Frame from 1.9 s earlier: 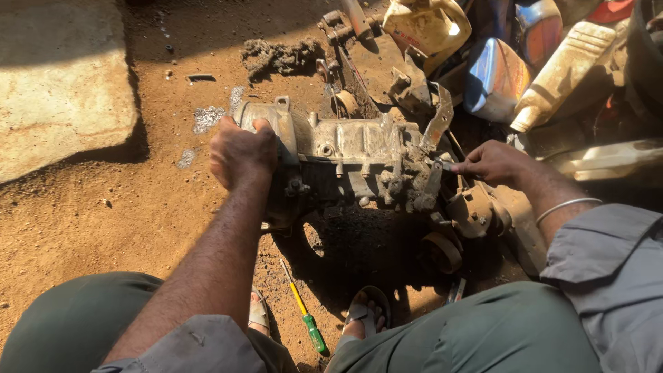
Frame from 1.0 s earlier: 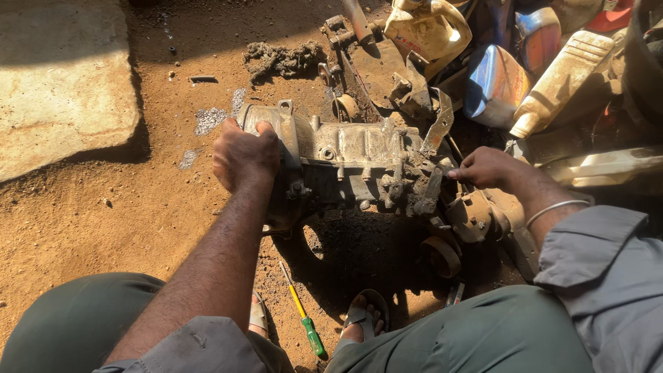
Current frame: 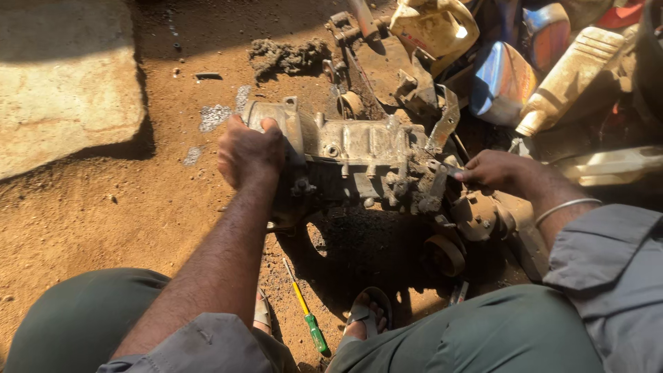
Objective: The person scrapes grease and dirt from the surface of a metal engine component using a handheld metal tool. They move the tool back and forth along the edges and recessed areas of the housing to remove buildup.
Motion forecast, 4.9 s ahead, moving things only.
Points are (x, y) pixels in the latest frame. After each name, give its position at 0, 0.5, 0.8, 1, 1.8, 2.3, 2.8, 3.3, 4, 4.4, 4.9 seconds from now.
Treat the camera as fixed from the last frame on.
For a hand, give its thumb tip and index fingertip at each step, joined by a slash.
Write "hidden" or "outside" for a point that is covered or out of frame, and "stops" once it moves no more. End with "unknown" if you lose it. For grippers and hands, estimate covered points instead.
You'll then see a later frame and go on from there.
right hand: (459, 177)/(471, 189) (460, 180)/(471, 190) (455, 175)/(462, 183) (455, 177)/(463, 188) (456, 177)/(469, 190) (457, 177)/(473, 192) (456, 177)/(474, 190) (452, 175)/(467, 187) (449, 172)/(455, 182) (454, 174)/(468, 185) (453, 173)/(465, 186)

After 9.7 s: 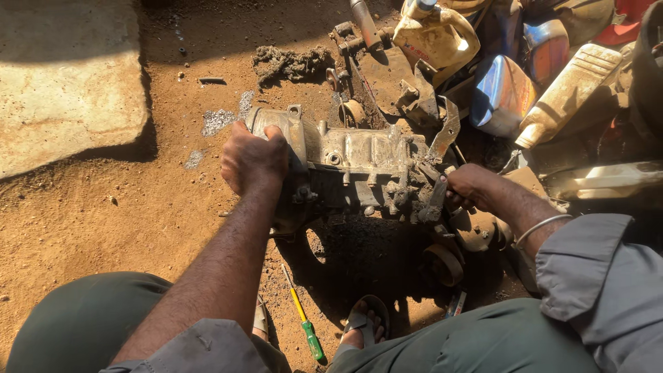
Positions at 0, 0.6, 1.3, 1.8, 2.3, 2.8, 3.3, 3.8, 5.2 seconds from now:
long flat metal scraper blade: (439, 178) (442, 180) (439, 177) (449, 186) (449, 179) (447, 175) (440, 171) (453, 134) (439, 149)
right hand: (446, 182)/(452, 195) (447, 186)/(449, 197) (445, 184)/(447, 199) (450, 187)/(462, 204) (452, 181)/(468, 198) (452, 177)/(463, 189) (442, 171)/(453, 182) (450, 148)/(456, 161) (445, 150)/(455, 158)

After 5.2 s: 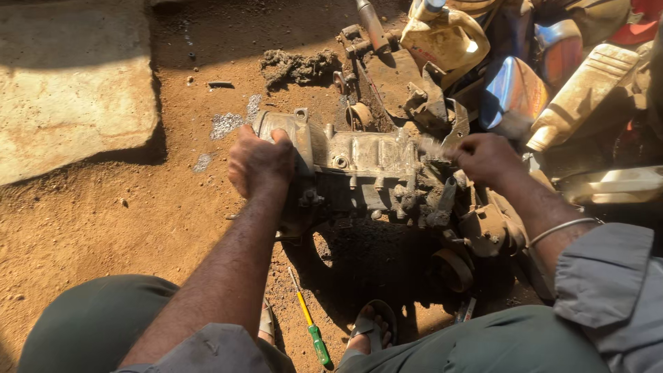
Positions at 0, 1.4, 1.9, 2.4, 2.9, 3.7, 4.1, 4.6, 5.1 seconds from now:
long flat metal scraper blade: (443, 152) (458, 182) (463, 186) (480, 179) (453, 197) (451, 193) (444, 196) (467, 164) (451, 177)
right hand: (450, 154)/(459, 162) (465, 194)/(464, 173) (468, 198)/(478, 191) (480, 194)/(486, 179) (460, 195)/(467, 215) (472, 200)/(471, 197) (468, 200)/(478, 198) (483, 175)/(480, 159) (462, 190)/(467, 173)

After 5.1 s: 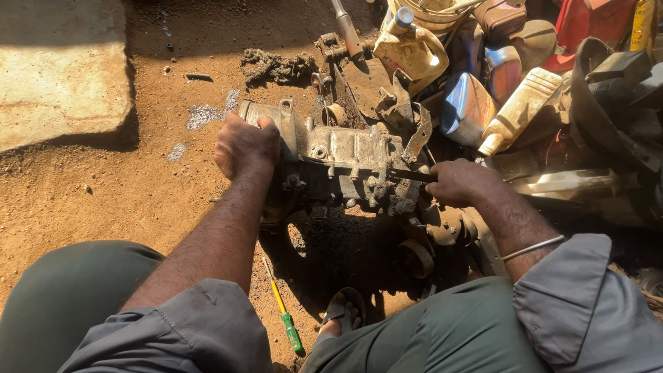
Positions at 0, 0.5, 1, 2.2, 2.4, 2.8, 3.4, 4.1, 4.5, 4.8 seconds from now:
greasy metal gearbox housing: (331, 164) (333, 164) (333, 161) (333, 164) (334, 163) (332, 164) (334, 164) (365, 191) (365, 191) (356, 176)
long flat metal scraper blade: (423, 177) (497, 181) (450, 148) (427, 180) (452, 153) (427, 175) (424, 181) (440, 168) (452, 169) (449, 168)
left hand: (256, 123)/(243, 130) (259, 123)/(241, 127) (257, 122)/(242, 125) (256, 122)/(244, 127) (256, 123)/(243, 127) (256, 122)/(239, 126) (258, 121)/(243, 129) (284, 137)/(254, 131) (279, 160)/(253, 168) (275, 159)/(273, 184)
right hand: (432, 189)/(436, 175) (431, 188)/(439, 190) (459, 151)/(467, 147) (441, 178)/(433, 171) (454, 168)/(449, 159) (436, 178)/(429, 171) (433, 193)/(423, 175) (448, 186)/(443, 157) (458, 184)/(453, 159) (458, 184)/(454, 162)

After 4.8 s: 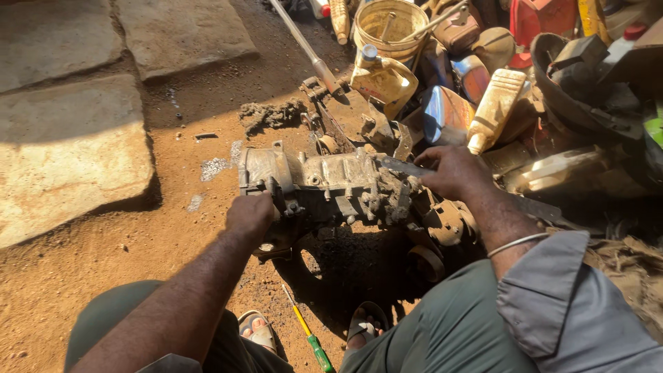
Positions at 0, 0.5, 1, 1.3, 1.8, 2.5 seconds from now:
greasy metal gearbox housing: (325, 191) (327, 188) (326, 187) (327, 188) (329, 176) (324, 181)
left hand: (266, 192)/(269, 214) (259, 193)/(261, 214) (257, 199)/(251, 211) (263, 200)/(253, 215) (277, 176)/(266, 193) (286, 182)/(271, 195)

